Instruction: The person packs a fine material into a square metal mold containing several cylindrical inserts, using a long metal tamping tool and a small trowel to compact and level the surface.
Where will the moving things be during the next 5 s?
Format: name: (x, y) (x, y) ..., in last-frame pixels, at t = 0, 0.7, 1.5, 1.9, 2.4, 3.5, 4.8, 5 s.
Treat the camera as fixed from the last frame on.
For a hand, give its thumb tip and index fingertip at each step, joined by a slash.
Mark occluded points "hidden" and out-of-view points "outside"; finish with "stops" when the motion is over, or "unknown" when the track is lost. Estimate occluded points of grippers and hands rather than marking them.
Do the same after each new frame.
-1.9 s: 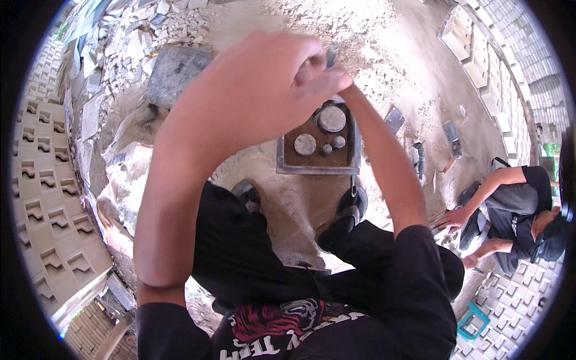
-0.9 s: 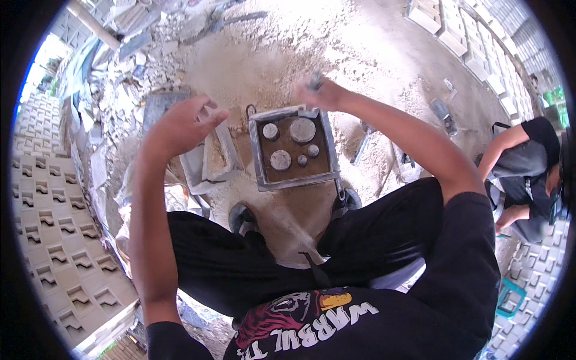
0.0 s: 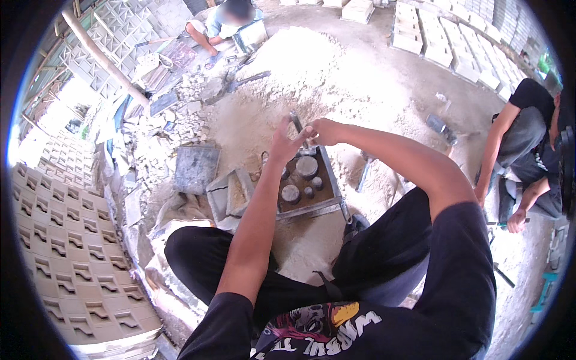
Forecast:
long metal tamping tool: (298, 129) (295, 130) (279, 137) (265, 141) (263, 142) (275, 158) (270, 163) (263, 159)
left hand: (304, 123)/(298, 117) (302, 117)/(302, 135) (286, 122)/(286, 139) (270, 125)/(272, 142) (267, 127)/(270, 143) (282, 137)/(280, 154) (271, 137)/(269, 153) (261, 138)/(264, 152)
right hand: (313, 141)/(313, 134) (347, 134)/(353, 130) (344, 138)/(350, 133) (343, 144)/(351, 138) (338, 143)/(344, 137) (340, 139)/(348, 132) (333, 145)/(340, 139) (337, 145)/(345, 139)

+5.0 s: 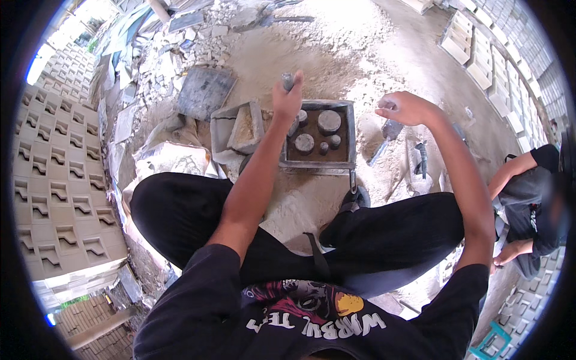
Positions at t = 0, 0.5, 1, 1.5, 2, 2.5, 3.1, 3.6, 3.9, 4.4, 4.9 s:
long metal tamping tool: (291, 97) (279, 95) (276, 101) (289, 101) (291, 101) (293, 104) (301, 106) (305, 114) (305, 119) stops
left hand: (296, 75)/(294, 91) (287, 77)/(288, 93) (287, 82)/(286, 99) (295, 88)/(295, 103) (298, 85)/(298, 103) (304, 90)/(300, 102) (323, 76)/(311, 72) (303, 63)/(290, 51) (290, 63)/(280, 50) (269, 98)/(261, 94) (270, 100)/(265, 96)
right hand: (376, 111)/(383, 109) (375, 116)/(381, 112) (371, 112)/(375, 109) (373, 111)/(378, 108) (378, 112)/(384, 108) (373, 113)/(377, 110) (291, 98)/(303, 93) (286, 103)/(289, 109) (287, 109)/(289, 123) (284, 110)/(288, 126) (293, 102)/(292, 118)

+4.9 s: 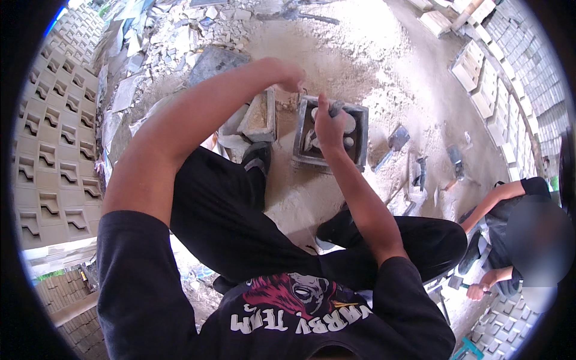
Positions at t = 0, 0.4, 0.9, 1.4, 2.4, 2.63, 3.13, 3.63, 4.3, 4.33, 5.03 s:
long metal tamping tool: (328, 117) (329, 118) (333, 123) (350, 137) (356, 118) (361, 116) (372, 136) (370, 138) (376, 126) (377, 122) (371, 101)
left hand: (298, 91)/(292, 87) (300, 88)/(292, 82) (297, 85)/(294, 77) (314, 87)/(304, 80) (317, 89)/(311, 80) (308, 91)/(300, 83) (325, 91)/(318, 83) (338, 102)/(329, 92) (329, 104)/(320, 95) (327, 104)/(318, 95) (317, 107)/(312, 96)
right hand: (323, 98)/(317, 114) (313, 103)/(310, 121) (316, 111)/(323, 126) (334, 116)/(333, 127) (358, 90)/(352, 110) (357, 87)/(355, 106) (366, 113)/(362, 120) (376, 110)/(370, 128) (386, 97)/(376, 114) (386, 93)/(377, 110) (373, 75)/(369, 89)

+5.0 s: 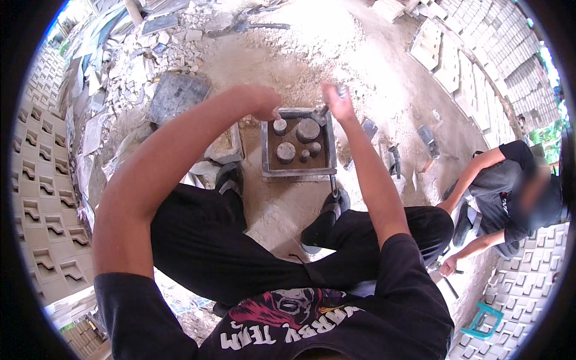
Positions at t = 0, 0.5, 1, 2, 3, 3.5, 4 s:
long metal tamping tool: (330, 103) (333, 98) (339, 92) (324, 98) (309, 97) (307, 110) (296, 118)
left hand: (276, 121)/(270, 111) (272, 123)/(267, 112) (274, 119)/(268, 112) (282, 119)/(273, 112) (275, 116)/(270, 106) (276, 110)/(271, 102) (275, 104)/(274, 96)
right hand: (328, 78)/(326, 92) (327, 78)/(328, 83) (354, 57)/(349, 76) (336, 63)/(330, 83) (299, 76)/(298, 87) (301, 84)/(300, 97) (293, 86)/(292, 102)

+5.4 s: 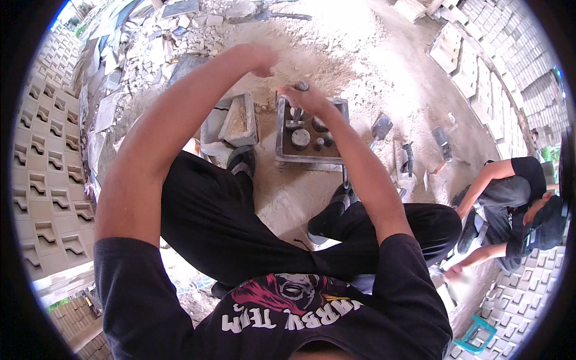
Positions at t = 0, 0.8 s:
long metal tamping tool: (299, 105) (330, 112)
right hand: (279, 82)/(285, 92) (316, 87)/(327, 105)

